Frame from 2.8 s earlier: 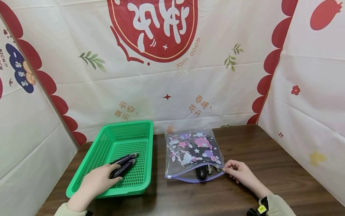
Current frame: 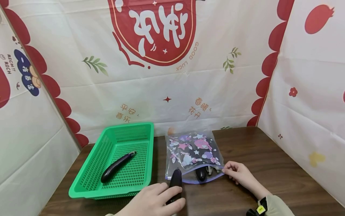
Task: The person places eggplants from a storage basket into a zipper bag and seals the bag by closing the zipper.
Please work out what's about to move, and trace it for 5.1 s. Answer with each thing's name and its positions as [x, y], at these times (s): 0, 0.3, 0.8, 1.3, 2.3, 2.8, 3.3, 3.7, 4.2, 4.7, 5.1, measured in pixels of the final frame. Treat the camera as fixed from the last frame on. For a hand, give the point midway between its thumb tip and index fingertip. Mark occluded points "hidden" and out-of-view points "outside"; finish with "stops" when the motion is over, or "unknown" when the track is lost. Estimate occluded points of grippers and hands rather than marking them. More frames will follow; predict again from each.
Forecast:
dark purple eggplant: [174, 188] [190, 188] [198, 188] [195, 175] [194, 174] stops
slender curved purple eggplant: [116, 166] [116, 166] [116, 166] [116, 166] [116, 166] [116, 166] [116, 166] [119, 167] [125, 156] [171, 186] hidden
left hand: [188, 207] [202, 208] [212, 212] [202, 185] [212, 193] [210, 194] unknown

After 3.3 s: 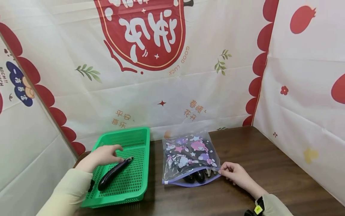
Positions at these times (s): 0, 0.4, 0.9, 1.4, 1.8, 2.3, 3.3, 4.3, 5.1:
slender curved purple eggplant: [114, 172] [115, 172] [120, 162] [165, 190] hidden hidden hidden hidden hidden

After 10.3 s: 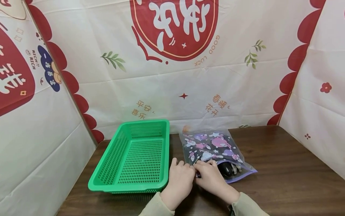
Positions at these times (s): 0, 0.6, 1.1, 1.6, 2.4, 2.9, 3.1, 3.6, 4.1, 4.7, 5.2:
right hand: [201, 177] [202, 177] [203, 177] [203, 177] [204, 176] [204, 175] [204, 175] [206, 175] stops

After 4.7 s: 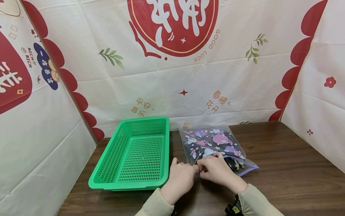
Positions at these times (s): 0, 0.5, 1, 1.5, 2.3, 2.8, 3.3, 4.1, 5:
right hand: [208, 172] [209, 172] [206, 172] [206, 173] [207, 173] [209, 173] [209, 172] [210, 174] [220, 169]

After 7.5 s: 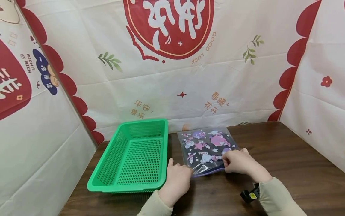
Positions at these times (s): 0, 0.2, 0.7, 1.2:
right hand: [233, 167] [235, 169] [246, 170] unknown

